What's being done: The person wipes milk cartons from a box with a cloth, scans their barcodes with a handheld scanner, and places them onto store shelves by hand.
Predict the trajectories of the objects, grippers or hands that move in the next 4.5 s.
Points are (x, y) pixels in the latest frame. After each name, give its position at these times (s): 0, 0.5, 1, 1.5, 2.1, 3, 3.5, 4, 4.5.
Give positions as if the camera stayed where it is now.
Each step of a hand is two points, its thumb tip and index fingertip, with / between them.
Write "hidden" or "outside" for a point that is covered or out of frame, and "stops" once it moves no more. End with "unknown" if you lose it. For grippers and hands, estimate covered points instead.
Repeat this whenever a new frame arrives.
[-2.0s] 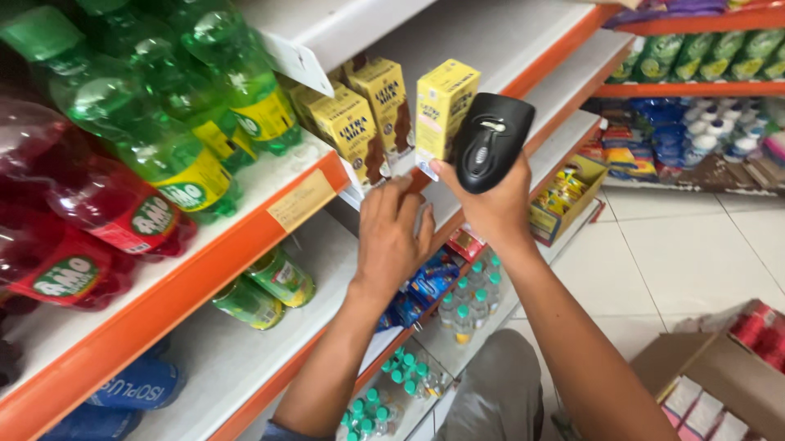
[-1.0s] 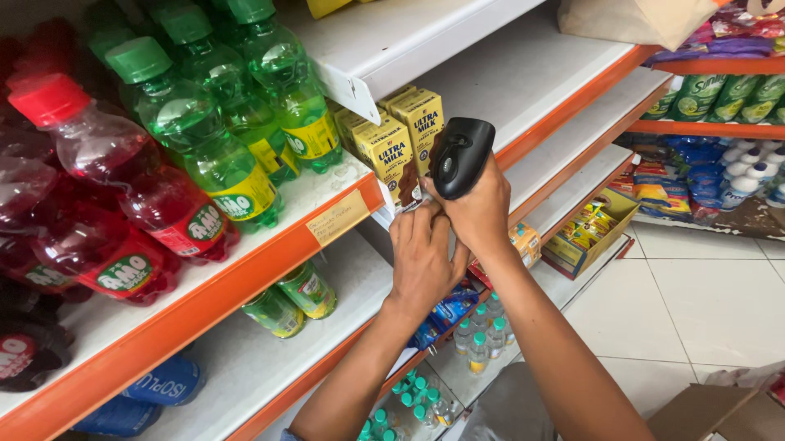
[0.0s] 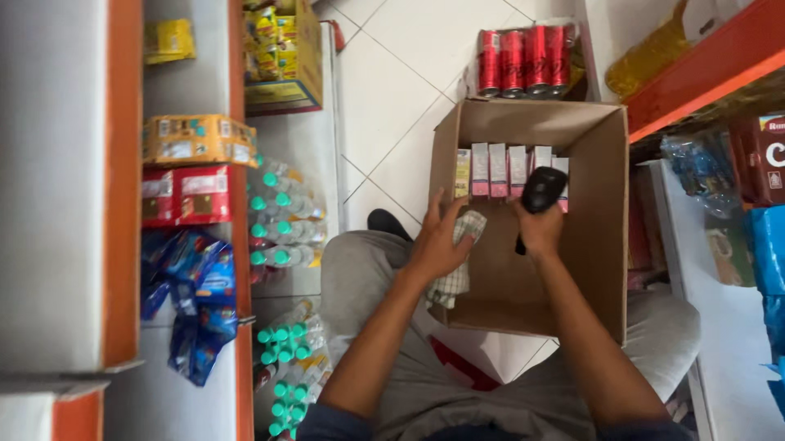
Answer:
black handheld barcode scanner: (542, 191) (485, 187) (482, 188) (488, 182) (528, 212) (488, 291) (451, 305) (467, 286) (466, 240)
checkered cloth: (456, 263) (456, 263) (456, 263) (456, 263) (456, 263) (456, 263) (456, 263) (456, 263) (437, 263)
yellow Ultra Milk carton: (462, 173) (462, 173) (462, 173) (462, 173) (476, 201) (414, 248) (423, 236) (420, 255) (412, 266)
left hand: (469, 235)/(463, 197) (456, 230)/(467, 191) (458, 229)/(470, 191) (459, 229)/(469, 193) (477, 218)/(437, 180) (422, 259)/(405, 231) (441, 276)/(419, 235) (430, 269)/(413, 237) (386, 261)/(401, 251)
right hand: (512, 200)/(524, 201) (456, 191)/(469, 196) (454, 192)/(468, 199) (460, 186)/(463, 190) (495, 232)/(507, 212) (458, 318)/(462, 293) (427, 341)/(434, 326) (440, 316)/(448, 302) (445, 257)/(460, 240)

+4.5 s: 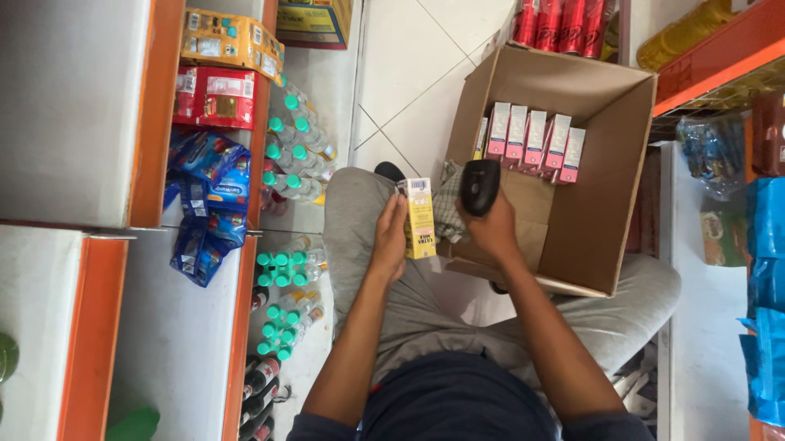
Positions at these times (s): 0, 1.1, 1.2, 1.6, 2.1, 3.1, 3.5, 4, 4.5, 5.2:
black handheld barcode scanner: (480, 187) (458, 245) (482, 229) (505, 218) (511, 218) (500, 185) (504, 188) (500, 181) (445, 173) (142, 72)
checkered cloth: (450, 203) (470, 187) (482, 175) (469, 238) (471, 233) (461, 208) (463, 202) (454, 237) stops
yellow Ultra Milk carton: (418, 218) (427, 219) (444, 239) (434, 225) (438, 223) (416, 200) (423, 206) (442, 220) (345, 198) (81, 69)
left hand: (399, 199)/(414, 192) (421, 210)/(424, 179) (428, 212)/(430, 183) (456, 226)/(425, 199) (435, 212)/(443, 200) (398, 181)/(417, 179) (406, 189)/(425, 186) (443, 215)/(440, 182) (325, 201)/(280, 144) (18, 198)/outside
right hand: (457, 202)/(474, 188) (451, 257)/(455, 228) (459, 244)/(471, 220) (477, 246)/(486, 227) (478, 244)/(476, 217) (477, 203)/(490, 193) (481, 204)/(495, 195) (464, 204)/(472, 173) (411, 221)/(405, 159) (93, 162)/(90, 87)

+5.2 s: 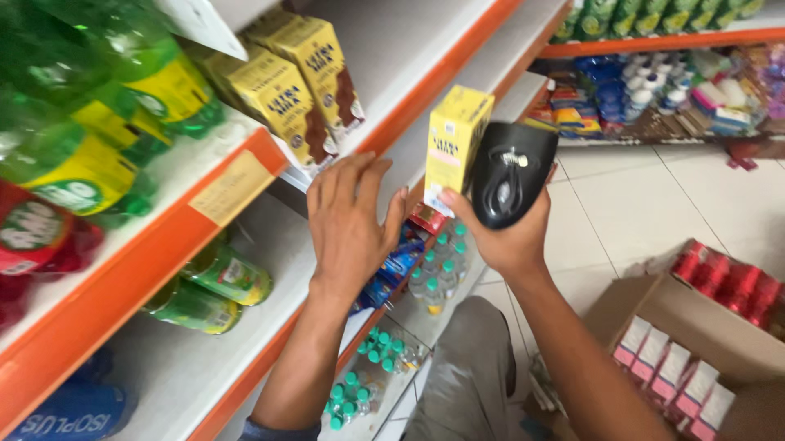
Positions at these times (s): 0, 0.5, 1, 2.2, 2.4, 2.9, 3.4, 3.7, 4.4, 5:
black handheld barcode scanner: (510, 173) (372, 105) (370, 117) (712, 330) (743, 385) (650, 339) (628, 341) (623, 338) (618, 343) (621, 345)
yellow Ultra Milk carton: (455, 147) (344, 85) (337, 80) hidden hidden hidden hidden hidden hidden hidden
left hand: (402, 192)/(387, 163) (393, 193)/(383, 185) (393, 194)/(383, 187) (615, 333)/(622, 316) (630, 358)/(640, 340) (610, 344)/(653, 319) (615, 337)/(653, 321) stops
right hand: (446, 196)/(474, 164) (348, 139)/(386, 104) (347, 143)/(378, 115) (636, 317)/(651, 313) (683, 367)/(691, 376) (604, 341)/(621, 342) (580, 335)/(591, 342) (581, 335)/(601, 345) (575, 343)/(608, 350) (585, 350)/(611, 353)

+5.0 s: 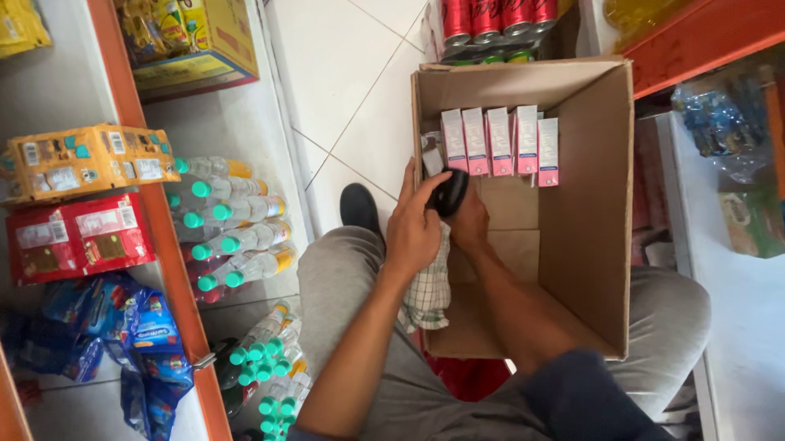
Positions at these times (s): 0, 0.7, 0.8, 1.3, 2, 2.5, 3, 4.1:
black handheld barcode scanner: (449, 194) (479, 198) (498, 207) (498, 207) (498, 207) (498, 207) (498, 207) (496, 197)
yellow Ultra Milk carton: hidden (433, 153) (433, 153) hidden hidden (498, 187) (464, 205) (454, 201)
yellow Ultra Milk carton: (433, 159) (465, 230) (465, 230) (465, 230) (465, 230) (465, 230) hidden hidden
left hand: (426, 210)/(445, 170) (430, 210)/(450, 170) (429, 212)/(449, 172) (424, 213)/(446, 174) (426, 208)/(450, 169) (471, 216)/(466, 188) (478, 209)/(439, 168) (420, 190)/(456, 176)
right hand: (436, 203)/(458, 183) (473, 212)/(485, 199) (445, 197)/(442, 184) (424, 148)/(431, 133) (430, 200)/(433, 188) (517, 198)/(527, 187) (528, 178)/(518, 176) (489, 227)/(501, 207)

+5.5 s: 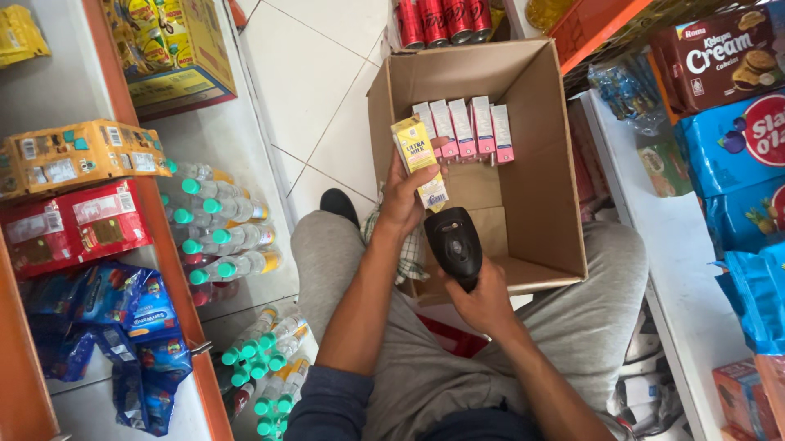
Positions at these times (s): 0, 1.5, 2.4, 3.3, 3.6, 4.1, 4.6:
black handheld barcode scanner: (454, 245) outside outside (246, 181) (455, 148) (441, 173) (427, 184)
checkered cloth: (410, 255) (410, 255) (410, 255) (410, 255) (408, 217) stops
yellow Ultra Milk carton: (420, 163) outside outside outside hidden hidden hidden
left hand: (434, 168)/(420, 124) outside outside (218, 254)/(194, 232) (391, 216)/(382, 183) (413, 219)/(412, 182) (412, 217)/(413, 182)
right hand: (445, 274)/(448, 262) outside outside (231, 191)/(226, 168) (440, 166)/(444, 151) (444, 197)/(445, 171) (435, 201)/(440, 186)

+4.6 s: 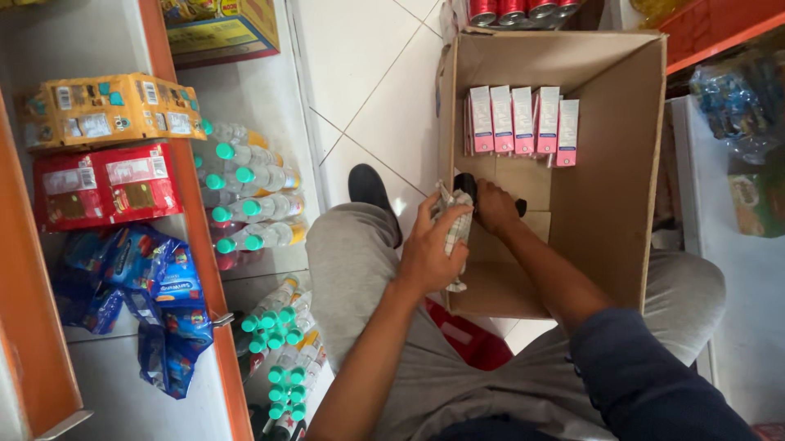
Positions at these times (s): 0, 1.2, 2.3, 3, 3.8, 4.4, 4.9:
black handheld barcode scanner: (467, 189) (543, 270) (488, 326) (471, 223) (450, 248) (479, 234) (471, 239)
checkered cloth: (456, 233) (445, 215) (445, 215) (441, 253) (418, 278) (438, 265) (431, 270)
yellow Ultra Milk carton: hidden (469, 253) (445, 227) (399, 218) (401, 229) stops
left hand: (460, 244)/(467, 206) (476, 286)/(478, 243) (466, 282)/(445, 236) (370, 221)/(383, 203) (395, 231)/(393, 202) (380, 235)/(413, 232) (373, 225)/(402, 225)
right hand: (472, 206)/(480, 190) (524, 301)/(514, 267) (455, 360)/(464, 349) (444, 251)/(463, 230) (417, 279)/(433, 265) (435, 262)/(445, 248) (435, 272)/(444, 254)

